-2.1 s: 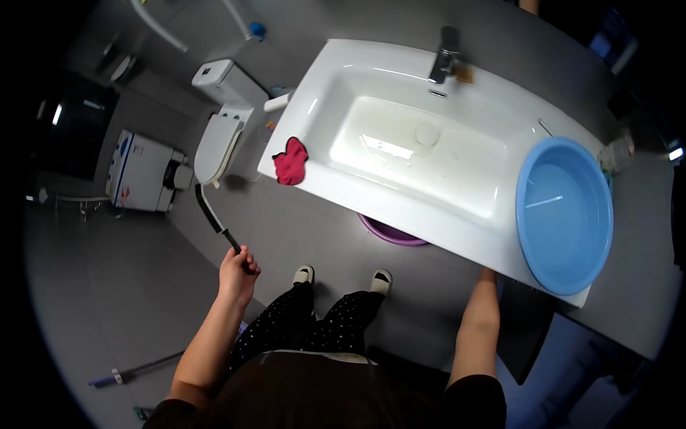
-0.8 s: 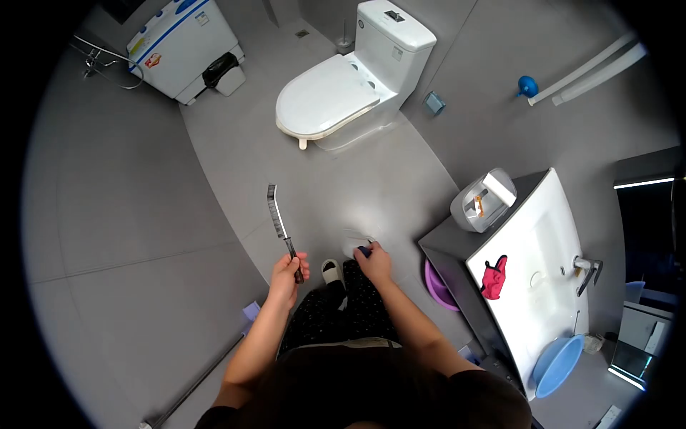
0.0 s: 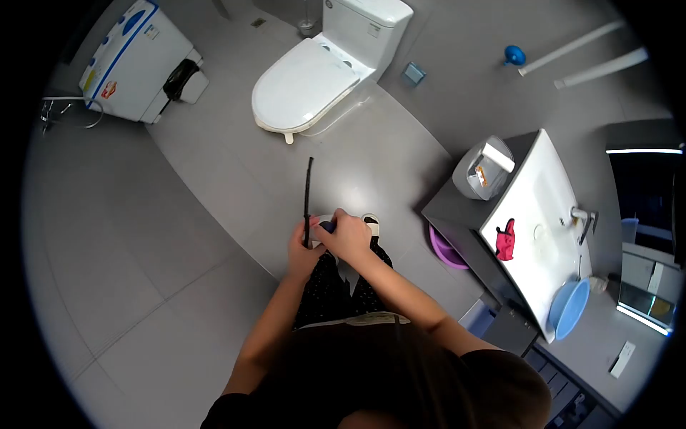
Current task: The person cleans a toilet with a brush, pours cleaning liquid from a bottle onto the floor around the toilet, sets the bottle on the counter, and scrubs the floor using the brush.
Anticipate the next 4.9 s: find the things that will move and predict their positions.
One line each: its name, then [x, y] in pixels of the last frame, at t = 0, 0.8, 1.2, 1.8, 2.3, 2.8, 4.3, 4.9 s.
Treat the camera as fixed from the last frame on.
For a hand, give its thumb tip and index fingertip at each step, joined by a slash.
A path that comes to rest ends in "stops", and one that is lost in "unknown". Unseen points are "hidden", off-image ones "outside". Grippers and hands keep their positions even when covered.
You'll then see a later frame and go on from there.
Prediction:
black crevice brush: [307, 203] [327, 207] [382, 252] [422, 289] [437, 291] [435, 296] [272, 195] [287, 182]
white cleaner bottle: [325, 227] [342, 254] [377, 282] [407, 298] [411, 303] [408, 303] [376, 185] [377, 127]
dark blue bottle cap: [328, 226] [324, 251] [383, 292] [418, 319] [425, 321] [422, 326] [292, 236] [310, 206]
left hand: [327, 242]/[317, 220] [334, 266]/[331, 241] [389, 301]/[388, 270] [423, 323]/[416, 300] [427, 327]/[425, 308] [426, 330]/[426, 310] [277, 222]/[288, 222] [298, 198]/[305, 196]
right hand: [318, 227]/[336, 224] [340, 277]/[353, 233] [385, 303]/[394, 279] [413, 314]/[424, 295] [416, 317]/[426, 298] [413, 317]/[424, 299] [374, 208]/[383, 194] [379, 136]/[385, 130]

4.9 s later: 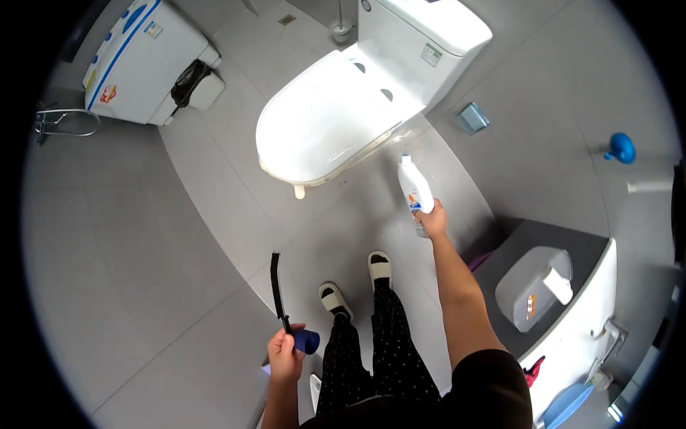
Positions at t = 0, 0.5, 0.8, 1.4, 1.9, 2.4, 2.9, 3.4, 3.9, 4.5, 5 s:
black crevice brush: [279, 302] [275, 281] [245, 255] [225, 237] [216, 235] stops
white cleaner bottle: [416, 195] [400, 174] [393, 183] [343, 213] [292, 206] [275, 155] [300, 195] [343, 207] [297, 193] [309, 194] [350, 200]
dark blue bottle cap: [305, 341] [300, 304] [269, 271] [245, 247] [237, 245] stops
left hand: [290, 329]/[301, 324] [281, 297]/[295, 293] [253, 268]/[265, 262] [234, 245]/[242, 242] [224, 244]/[232, 240] stops
right hand: [417, 210]/[426, 201] [398, 185]/[408, 181] [390, 192]/[398, 187] [341, 219]/[346, 213] [289, 208]/[293, 203] [270, 155]/[276, 151] [296, 195]/[302, 188] [342, 213]/[348, 210] [294, 192]/[299, 187] [306, 195]/[313, 189] [347, 203]/[355, 200]

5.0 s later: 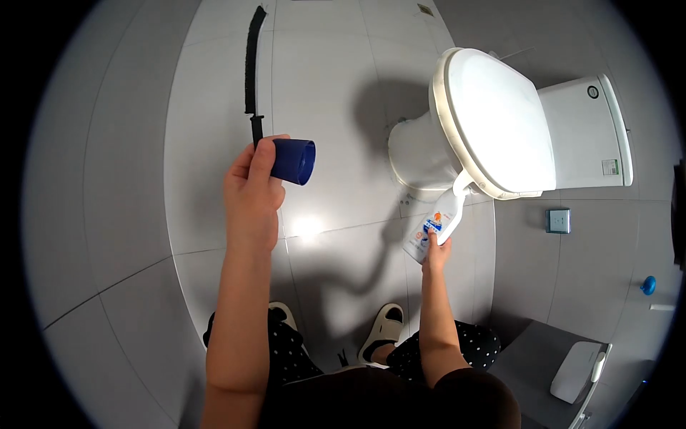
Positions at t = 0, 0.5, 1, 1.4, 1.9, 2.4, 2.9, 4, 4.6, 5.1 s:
black crevice brush: [251, 91] [255, 88] [260, 90] [270, 90] [279, 94] [400, 99] [403, 131] [513, 232] [500, 274] [494, 291]
white cleaner bottle: [434, 225] [385, 211] [384, 190] [400, 237] [393, 203] [444, 238] [474, 280] [473, 288] [439, 289] [443, 301]
dark blue bottle cap: [293, 161] [296, 164] [300, 167] [310, 169] [314, 173] [391, 207] [387, 236] [494, 279] [480, 282] [447, 284]
left hand: [257, 133]/[287, 139] [260, 136]/[295, 140] [268, 139]/[297, 143] [276, 137]/[307, 145] [278, 146]/[314, 149] [377, 194]/[388, 179] [386, 209]/[395, 191] [496, 280]/[497, 258] [481, 287]/[486, 273] [474, 311]/[486, 295]
right hand: [431, 227]/[437, 228] [380, 221]/[387, 215] [380, 195]/[386, 193] [399, 243]/[405, 241] [387, 209]/[392, 205] [459, 239]/[461, 242] [474, 291]/[480, 284] [464, 302]/[474, 287] [442, 305]/[449, 287] [444, 317]/[454, 301]

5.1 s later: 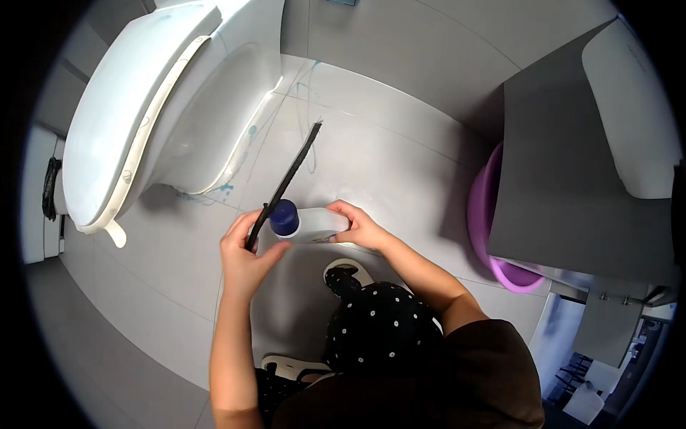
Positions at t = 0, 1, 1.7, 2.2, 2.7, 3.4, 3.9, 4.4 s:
black crevice brush: [284, 186] [230, 165] [139, 208] [161, 204] [174, 187] [231, 180] [310, 180] [327, 185]
white cleaner bottle: [315, 225] [369, 205] hidden hidden hidden hidden hidden hidden
dark blue bottle cap: [283, 217] [393, 172] hidden hidden hidden hidden hidden hidden
left hand: [284, 240]/[268, 211] [252, 259]/[234, 194] [172, 283]/[163, 236] [185, 276]/[180, 234] [169, 256]/[190, 233] [215, 228]/[204, 214] [239, 246]/[217, 235] [225, 405]/[204, 324]
right hand: [333, 238]/[324, 211] [377, 236]/[391, 187] unknown

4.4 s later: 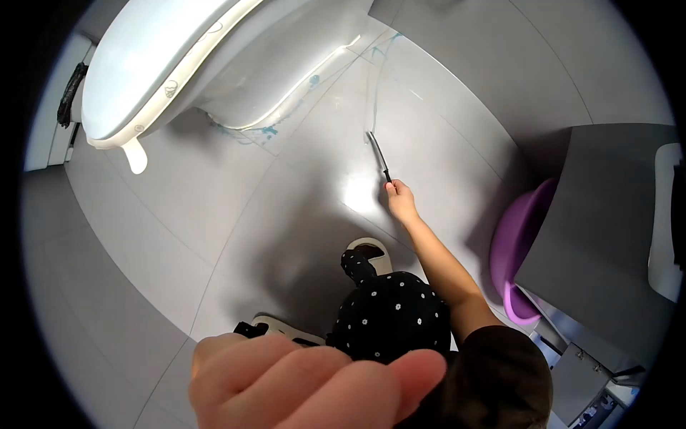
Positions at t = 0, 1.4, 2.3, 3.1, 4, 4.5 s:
black crevice brush: [381, 161] [404, 117] [410, 87] [386, 63] [412, 48] [384, 38]
left hand: outside/[350, 372] [481, 398]/[465, 336] [250, 264]/[232, 251] [252, 200]/[233, 164] [255, 218]/[236, 191] [288, 179]/[270, 151]
right hand: [388, 179]/[387, 183] [399, 133]/[396, 143] [405, 101]/[404, 108] [390, 78]/[391, 87] [417, 58]/[417, 67] [399, 54]/[398, 58]

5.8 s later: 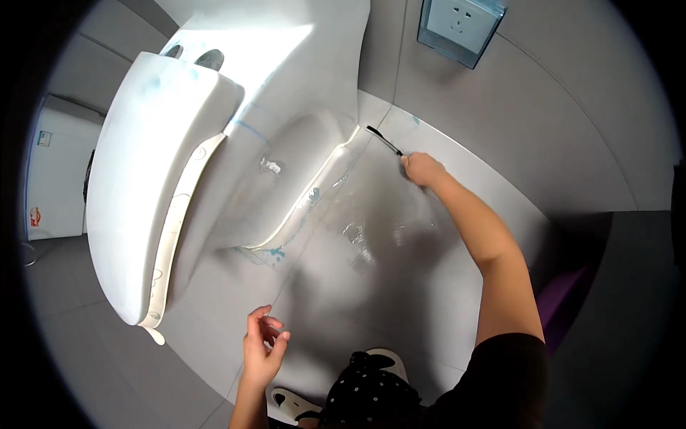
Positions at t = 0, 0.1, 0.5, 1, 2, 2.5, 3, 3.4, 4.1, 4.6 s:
black crevice brush: [388, 144] [400, 127] [397, 120] [338, 194] [304, 237] [325, 236] [331, 229] [336, 225] [344, 241] [345, 240]
left hand: [286, 330]/[269, 306] [287, 332]/[271, 308] [280, 337]/[264, 315] [256, 362]/[241, 341] [226, 397]/[212, 381] [224, 400]/[211, 383] [221, 401]/[209, 385] [219, 405]/[205, 388] [223, 402]/[210, 385] [225, 401]/[213, 384]
right hand: [403, 153]/[413, 160] [412, 136]/[420, 146] [407, 131]/[415, 142] [354, 208]/[365, 214] [321, 254]/[329, 255] [337, 251]/[351, 255] [339, 245]/[353, 251] [341, 244]/[354, 248] [331, 259]/[328, 270] [341, 260]/[344, 269]

